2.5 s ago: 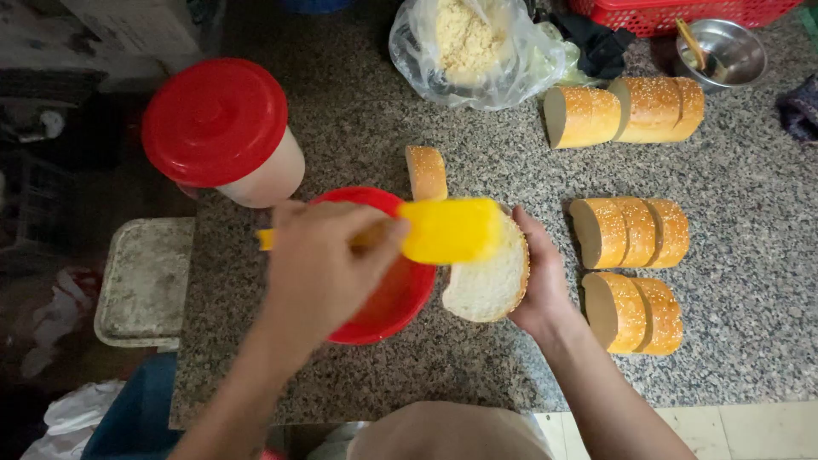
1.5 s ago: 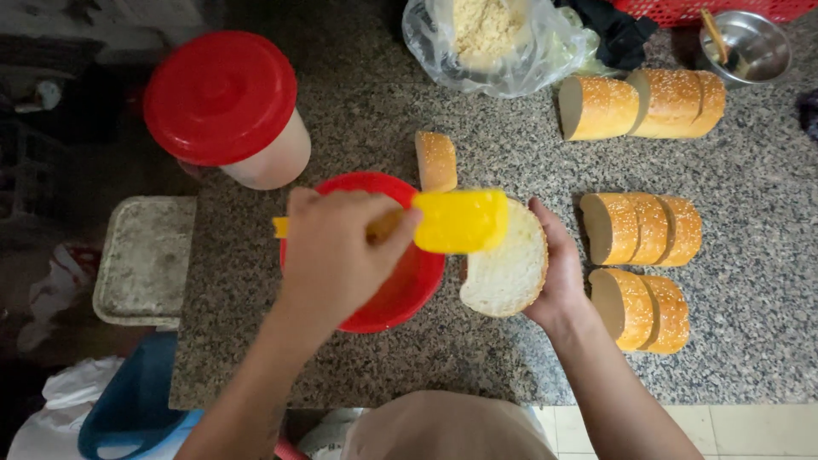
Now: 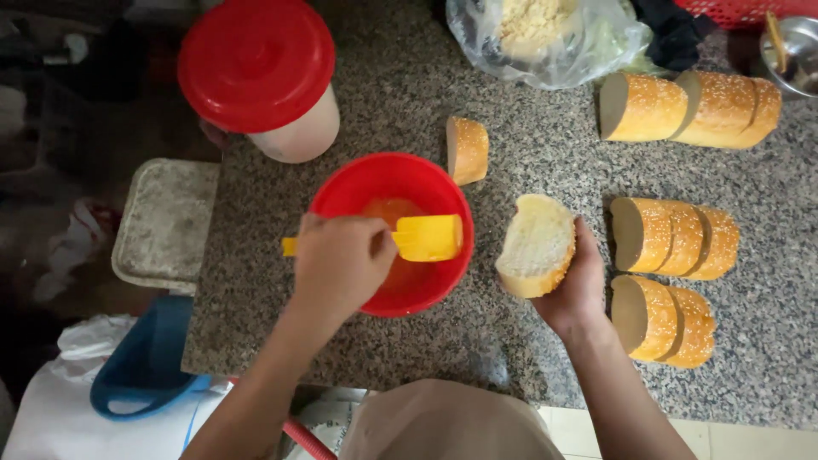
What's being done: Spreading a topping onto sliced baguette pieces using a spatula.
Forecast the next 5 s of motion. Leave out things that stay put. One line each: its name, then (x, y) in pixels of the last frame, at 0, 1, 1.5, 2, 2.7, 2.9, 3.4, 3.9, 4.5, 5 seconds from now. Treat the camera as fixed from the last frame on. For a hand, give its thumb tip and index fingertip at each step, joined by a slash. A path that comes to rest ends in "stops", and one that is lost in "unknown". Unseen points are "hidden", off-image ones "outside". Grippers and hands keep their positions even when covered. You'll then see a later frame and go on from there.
yellow spatula: (389, 240) (501, 204) (504, 233) (487, 233) (551, 267) (568, 275) (566, 282) (516, 248) (407, 207) (394, 208)
sesame baguette slice: (537, 245) (521, 273) (530, 276) (574, 261) (787, 344) (748, 345) (715, 332) (732, 325) stops
sesame baguette slice: (628, 106) (628, 106) (628, 106) (628, 106) (628, 106) (628, 106) (628, 106) (628, 106) (597, 84) (588, 95)
left hand: (386, 239)/(384, 240) (514, 193)/(498, 188) (510, 234)/(503, 223) (502, 223)/(489, 218) (562, 273)/(541, 269) (581, 280)/(561, 271) (574, 287)/(557, 281) (531, 253)/(502, 252) (412, 210)/(398, 216) (401, 208)/(387, 214)
right hand: (588, 217)/(538, 210) (537, 211)/(490, 229) (556, 206)/(515, 223) (614, 206)/(558, 216) outside/(802, 311) (799, 319)/(754, 311) (744, 304)/(723, 291) (747, 196)/(750, 184) (589, 102)/(632, 81) (564, 106)/(626, 69)

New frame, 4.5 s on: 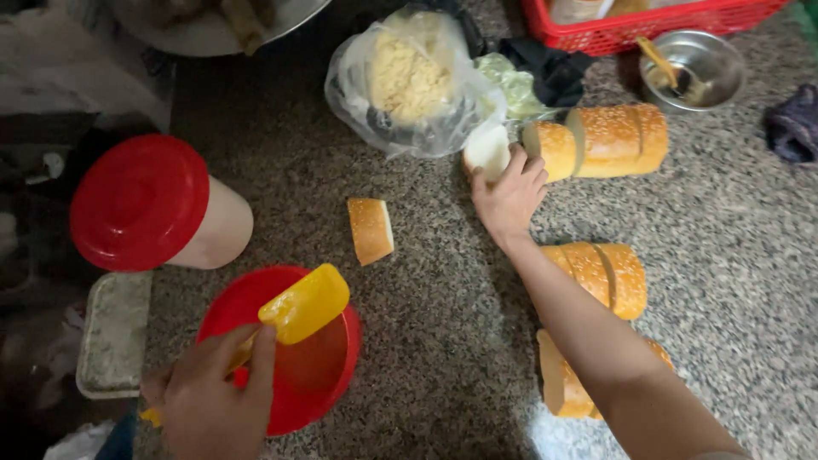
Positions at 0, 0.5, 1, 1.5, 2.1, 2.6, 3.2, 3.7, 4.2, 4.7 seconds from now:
yellow spatula: (261, 332) (247, 336) (165, 340) (192, 319) (299, 336) (288, 346) (238, 374) (259, 374) (229, 322) (253, 340)
sesame baguette slice: (487, 151) (484, 160) (459, 273) (410, 346) (423, 330) (425, 331) (382, 355) (389, 357) (409, 348) (407, 354)
left hand: (263, 337)/(254, 342) (252, 337)/(242, 342) (161, 351)/(159, 362) (186, 318)/(196, 327) (305, 341)/(317, 346) (289, 353)/(290, 357) (230, 374)/(255, 356) (263, 372)/(259, 369) (242, 316)/(232, 319) (262, 339)/(251, 337)
right hand: (480, 170)/(516, 146) (460, 175)/(511, 133) (495, 237)/(456, 240) (419, 297)/(396, 302) (449, 287)/(421, 289) (454, 293)/(419, 290) (424, 309)/(386, 307) (418, 311)/(389, 293) (444, 304)/(416, 298) (435, 295)/(405, 293)

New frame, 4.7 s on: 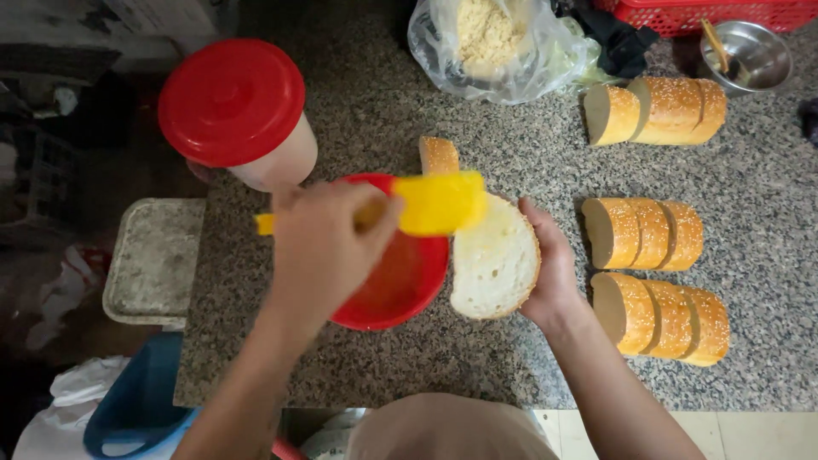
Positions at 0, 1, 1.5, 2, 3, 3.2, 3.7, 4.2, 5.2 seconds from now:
yellow spatula: (387, 210) (357, 256) (364, 255) (424, 246) (465, 218) (409, 255) (380, 213) (363, 221) (486, 199)
sesame baguette slice: (493, 258) (512, 246) (515, 242) (498, 225) (497, 278) (521, 250) (560, 239) (609, 246) (578, 267)
left hand: (399, 207)/(383, 209) (382, 254)/(390, 268) (366, 250)/(366, 261) (420, 257)/(428, 233) (484, 208)/(466, 204) (424, 250)/(408, 253) (393, 207)/(378, 212) (376, 216)/(359, 221) (497, 232)/(484, 208)
right hand: (534, 198)/(492, 204) (540, 214)/(503, 217) (555, 212)/(513, 209) (542, 197)/(500, 195) (503, 227)/(474, 232) (551, 198)/(514, 213) (590, 181)/(526, 201) (632, 206)/(576, 191) (596, 218)/(540, 203)

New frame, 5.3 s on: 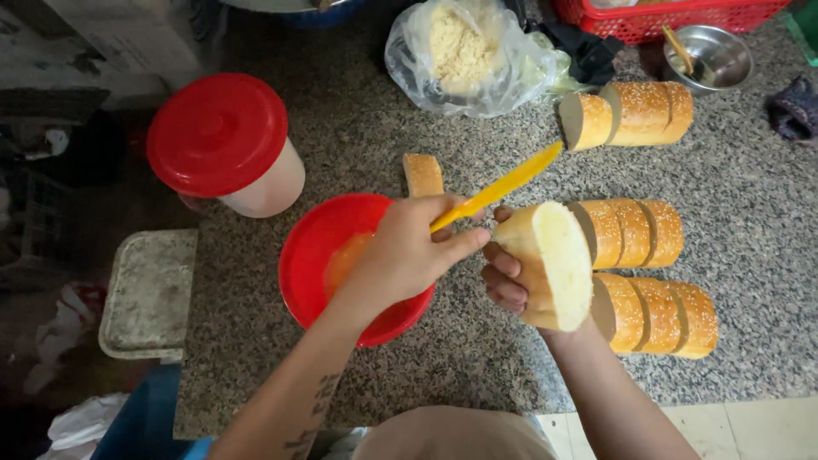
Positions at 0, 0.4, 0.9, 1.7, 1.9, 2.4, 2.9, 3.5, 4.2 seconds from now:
yellow spatula: (468, 207) (459, 196) (469, 199) (372, 218) (355, 225) (311, 266) (347, 263) (347, 269) (374, 257)
sesame baguette slice: (547, 264) (566, 258) (593, 252) (521, 266) (518, 265) (513, 251) (496, 259) (493, 250) (475, 250)
left hand: (483, 238)/(477, 218) (475, 210)/(471, 215) (463, 212)/(463, 184) (374, 236)/(369, 212) (361, 238)/(352, 211) (321, 261)/(310, 264) (367, 268)/(377, 279) (350, 266)/(349, 276) (375, 253)/(382, 234)
right hand: (559, 220)/(501, 211) (569, 219)/(521, 196) (622, 227)/(579, 224) (499, 291)/(553, 269) (501, 291)/(555, 248) (509, 250)/(539, 207) (527, 210)/(493, 223) (527, 210)/(488, 215) (508, 211)/(464, 209)

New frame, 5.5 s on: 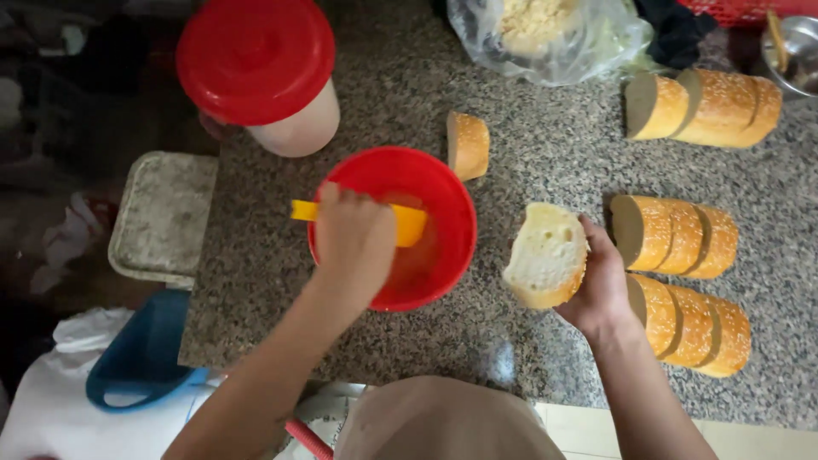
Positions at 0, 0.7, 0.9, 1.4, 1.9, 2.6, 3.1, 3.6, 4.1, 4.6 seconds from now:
yellow spatula: (367, 220) (384, 236) (385, 235) (450, 227) (486, 231) (508, 212) (485, 261) (577, 282) (572, 279) (561, 267)
sesame baguette slice: (546, 256) (536, 245) (534, 241) (526, 229) (517, 253) (520, 275) (592, 252) (725, 294) (769, 260) (746, 250)
left hand: (378, 219)/(377, 230) (393, 242)/(394, 252) (391, 236)/(386, 247) (455, 225)/(461, 214) (496, 232)/(494, 223) (537, 207)/(523, 190) (519, 268)/(493, 260) (594, 285)/(572, 278) (597, 287)/(563, 280) (583, 268)/(550, 266)
right hand: (585, 211)/(543, 217) (580, 216)/(528, 212) (586, 209)/(528, 211) (584, 192)/(524, 190) (543, 200)/(492, 222) (529, 221)/(495, 224) (633, 198)/(575, 206) (770, 268)/(723, 250) (793, 230)/(762, 223) (762, 219)/(733, 214)

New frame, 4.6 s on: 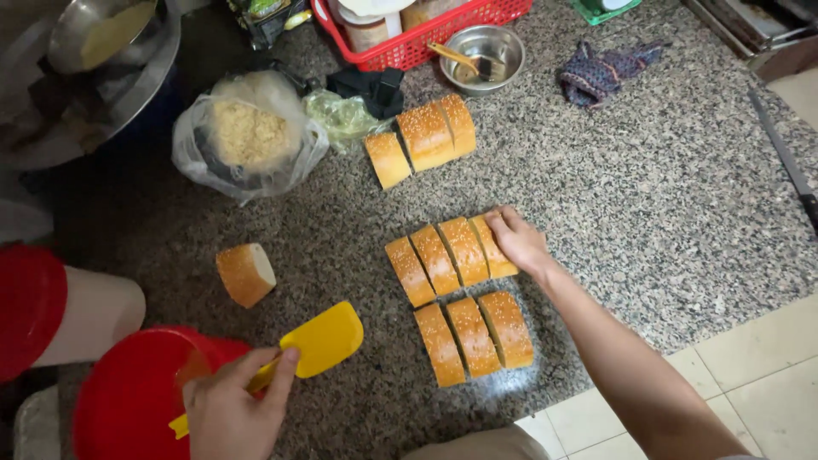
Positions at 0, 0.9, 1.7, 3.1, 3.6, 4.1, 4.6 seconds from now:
yellow spatula: (276, 364) (180, 384) (124, 372) (125, 375) (62, 447) (40, 420) (187, 384)
tapered baguette slice: (386, 160) (375, 150) (284, 223) (283, 237) stops
sesame baguette slice: (417, 139) (417, 139) (417, 139) (374, 133) (309, 251) (278, 352) (305, 335)
left hand: (290, 357)/(275, 365) (190, 376)/(179, 387) (131, 366)/(123, 370) (131, 367)/(128, 378) outside/(76, 459) (32, 416)/(47, 420) (193, 386)/(212, 390)
right hand: (492, 214)/(489, 213) (372, 166)/(387, 133) (276, 245)/(290, 191) (356, 152)/(394, 110) (307, 209)/(286, 222) (254, 305)/(255, 321) (294, 293)/(292, 301)

